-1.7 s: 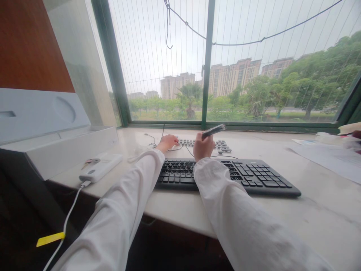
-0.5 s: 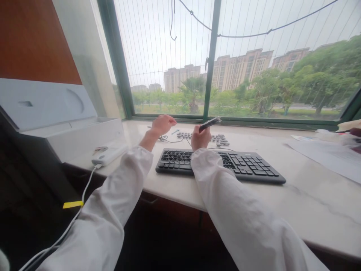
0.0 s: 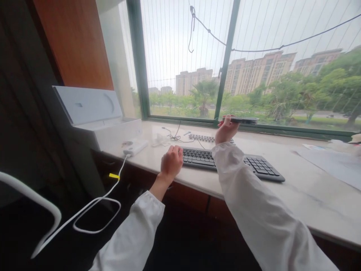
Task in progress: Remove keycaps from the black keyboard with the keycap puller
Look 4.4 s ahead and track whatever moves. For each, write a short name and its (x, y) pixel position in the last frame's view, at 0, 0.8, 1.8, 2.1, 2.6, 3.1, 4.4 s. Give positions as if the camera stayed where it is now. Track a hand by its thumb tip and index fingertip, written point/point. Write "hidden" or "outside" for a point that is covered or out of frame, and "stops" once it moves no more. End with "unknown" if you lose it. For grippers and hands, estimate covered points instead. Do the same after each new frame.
dark gray pen-shaped keycap puller: (241, 121) (249, 137) (239, 143) (238, 143) stops
left hand: (182, 150)/(181, 152) (185, 152)/(183, 154) (229, 165)/(226, 162) (227, 163)/(226, 162) (221, 160)/(226, 161) (221, 160)/(226, 161) (229, 165)/(225, 162)
right hand: (231, 114)/(227, 114) (235, 144)/(236, 143) (229, 153)/(232, 150) (229, 152)/(230, 149) stops

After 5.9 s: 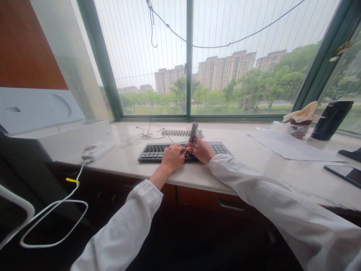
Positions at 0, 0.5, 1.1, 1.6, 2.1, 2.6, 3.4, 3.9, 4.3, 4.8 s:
right hand: (187, 145)/(188, 141) (187, 144)/(188, 141) (184, 142)/(186, 142) (185, 143)/(188, 143) (185, 143)/(187, 144) (186, 143)/(188, 144) (187, 143)/(188, 143) (186, 144)/(189, 150) stops

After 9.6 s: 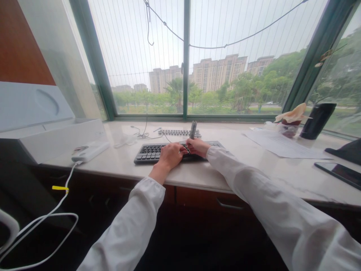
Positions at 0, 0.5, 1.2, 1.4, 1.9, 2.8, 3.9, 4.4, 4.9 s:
dark gray pen-shaped keycap puller: (192, 132) (190, 132) (193, 129) (192, 129) (190, 130) (190, 130) (187, 136) (200, 124) (190, 130)
left hand: (187, 152)/(186, 151) (186, 151)/(186, 151) (186, 151)/(184, 151) (185, 151)/(184, 151) (184, 152)/(184, 151) (185, 151)/(184, 151) (185, 153)/(186, 151) (185, 147)/(185, 144) (184, 146)/(182, 142)
right hand: (185, 143)/(188, 144) (185, 143)/(186, 147) (187, 139)/(188, 143) (186, 138)/(186, 142) (184, 139)/(184, 144) (184, 140)/(184, 146) (182, 141)/(181, 144) (193, 129)/(191, 136) (183, 140)/(184, 146)

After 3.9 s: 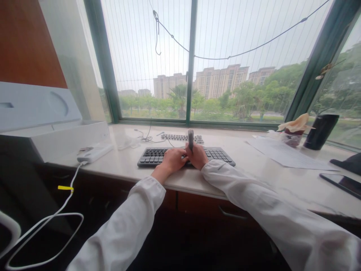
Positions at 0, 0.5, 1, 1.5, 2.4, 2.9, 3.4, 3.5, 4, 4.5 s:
dark gray pen-shaped keycap puller: (191, 141) (204, 130) (194, 135) (194, 136) (213, 128) (212, 129) stops
small black keycap: hidden hidden (185, 148) (185, 148) hidden hidden (194, 143) stops
left hand: (188, 157)/(188, 156) (189, 152)/(188, 149) (188, 150)/(186, 147) (187, 150)/(186, 147) (190, 136)/(189, 136) (192, 139)/(191, 138) (195, 141)/(195, 140) stops
right hand: (186, 145)/(185, 148) (197, 134)/(194, 141) (186, 145)/(187, 151) (186, 145)/(186, 151) (213, 134)/(212, 136) stops

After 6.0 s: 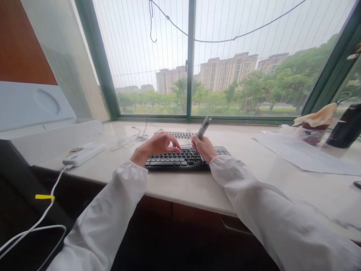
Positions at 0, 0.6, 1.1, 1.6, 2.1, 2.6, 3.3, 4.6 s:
dark gray pen-shaped keycap puller: (203, 129) (192, 135) (192, 136) (193, 135) (192, 136) (189, 136) stops
left hand: (182, 152)/(180, 150) (183, 160)/(181, 160) (181, 160)/(181, 160) (181, 160)/(182, 160) (180, 160)/(184, 161) (181, 160)/(183, 160) (182, 160)/(182, 158) (181, 161)/(181, 158)
right hand: (192, 136)/(192, 144) (183, 144)/(187, 155) (183, 145)/(187, 156) (183, 144)/(186, 155) (182, 146)/(185, 155) (180, 145)/(183, 156) (180, 146)/(183, 151) (181, 148)/(186, 156)

